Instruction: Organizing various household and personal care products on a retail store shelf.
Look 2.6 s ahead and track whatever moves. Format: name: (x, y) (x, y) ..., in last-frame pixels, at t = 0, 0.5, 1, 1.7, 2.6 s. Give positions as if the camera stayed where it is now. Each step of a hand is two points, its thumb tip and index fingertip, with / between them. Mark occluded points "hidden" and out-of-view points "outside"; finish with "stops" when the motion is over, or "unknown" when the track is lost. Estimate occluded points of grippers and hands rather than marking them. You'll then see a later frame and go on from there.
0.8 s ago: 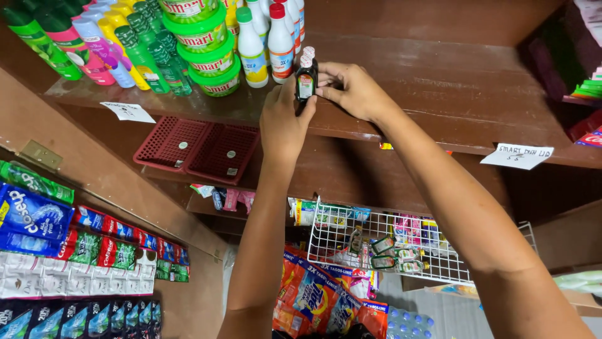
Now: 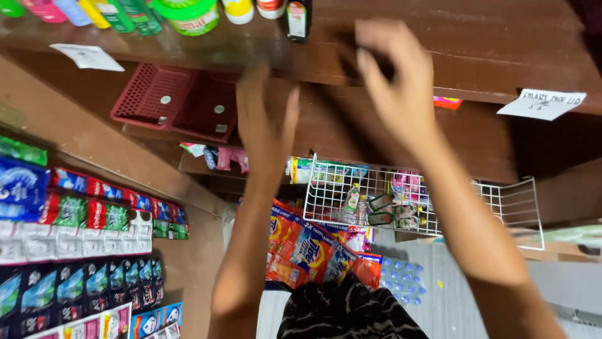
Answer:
small dark bottle with white cap: hidden hidden hidden (406, 206) outside
left hand: (294, 91)/(266, 66) (355, 196)/(352, 179) (384, 199)/(380, 180) (389, 194)/(386, 177) (297, 42)/(265, 11)
right hand: (362, 54)/(363, 35) (405, 205)/(403, 197) (409, 224)/(406, 218) (410, 218)/(411, 207) outside

